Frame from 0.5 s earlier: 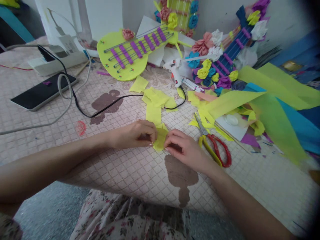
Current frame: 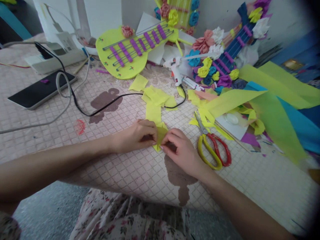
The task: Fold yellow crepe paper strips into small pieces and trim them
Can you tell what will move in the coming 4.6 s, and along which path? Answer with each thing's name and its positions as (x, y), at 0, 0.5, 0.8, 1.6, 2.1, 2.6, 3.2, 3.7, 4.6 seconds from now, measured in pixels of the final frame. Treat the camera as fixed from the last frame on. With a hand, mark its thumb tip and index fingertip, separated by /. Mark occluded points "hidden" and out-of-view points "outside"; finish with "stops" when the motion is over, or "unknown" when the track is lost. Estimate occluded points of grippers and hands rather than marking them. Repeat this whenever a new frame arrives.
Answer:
left hand: (156, 142)/(156, 144) (157, 142)/(155, 144) (157, 143)/(157, 144) (157, 143)/(156, 144) (154, 143)/(153, 144) (155, 142)/(154, 144) (155, 142)/(156, 141) (156, 143)/(155, 144) (158, 154)/(154, 145)
right hand: (164, 146)/(164, 148) (164, 146)/(164, 148) (164, 145)/(164, 148) (165, 145)/(164, 147) (164, 145)/(164, 147) (164, 145)/(164, 147) (165, 144)/(163, 147) (164, 144)/(162, 147) (158, 148)/(161, 147)

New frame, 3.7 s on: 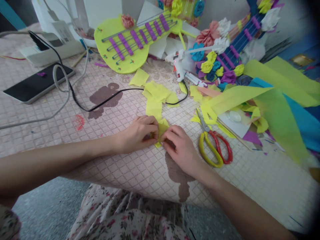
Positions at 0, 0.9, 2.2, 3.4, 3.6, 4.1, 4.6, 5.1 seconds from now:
small folded yellow crepe paper piece: (162, 132) (161, 133) (160, 134) (159, 139) (159, 137) (157, 133) (165, 127) (160, 132)
left hand: (156, 139)/(156, 141) (159, 151)/(155, 141) (159, 123)/(158, 121) (158, 126)/(163, 126) (156, 125)/(164, 122) (160, 125)/(162, 122) (161, 134)/(162, 123) (154, 129)/(158, 119)
right hand: (165, 141)/(162, 144) (159, 145)/(162, 144) (172, 126)/(171, 124) (170, 129)/(167, 125) (168, 130)/(167, 127) (167, 129)/(169, 127) (175, 123)/(179, 122) (172, 130)/(173, 125)

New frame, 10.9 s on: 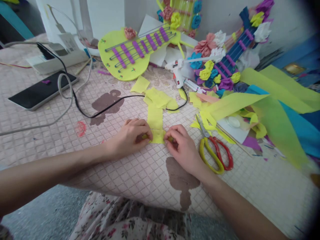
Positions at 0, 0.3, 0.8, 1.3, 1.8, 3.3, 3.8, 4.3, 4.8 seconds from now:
small folded yellow crepe paper piece: (158, 137) (157, 136) (158, 138) (159, 137) (159, 134) (161, 135) (164, 127) (158, 138) (161, 138)
left hand: (150, 139)/(150, 140) (157, 141)/(148, 139) (147, 137)/(157, 139) (144, 145)/(160, 143) (164, 135)/(168, 131) (157, 130)/(156, 124) (156, 127)/(153, 121) (150, 143)/(152, 136) (150, 141)/(152, 142)
right hand: (169, 141)/(165, 141) (163, 140)/(165, 140) (173, 141)/(167, 140) (174, 134)/(172, 134) (171, 139)/(171, 138) (171, 136)/(170, 129) (175, 135)/(173, 129) (172, 141)/(168, 141) (172, 142)/(170, 143)

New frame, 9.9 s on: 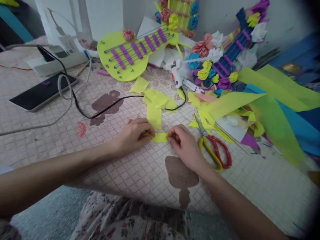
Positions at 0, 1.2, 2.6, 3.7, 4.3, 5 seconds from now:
small folded yellow crepe paper piece: (159, 137) (161, 137) (157, 136) (157, 137) (160, 130) (163, 129)
left hand: (150, 136)/(153, 137) (152, 138)/(153, 137) (149, 131)/(148, 134) (148, 131)/(149, 131) (167, 136)/(163, 134) (163, 130)/(163, 132)
right hand: (172, 138)/(170, 139) (168, 140)/(163, 135) (170, 139)/(170, 142) (170, 138)/(170, 140) (173, 137)/(174, 137) (170, 133)/(167, 134)

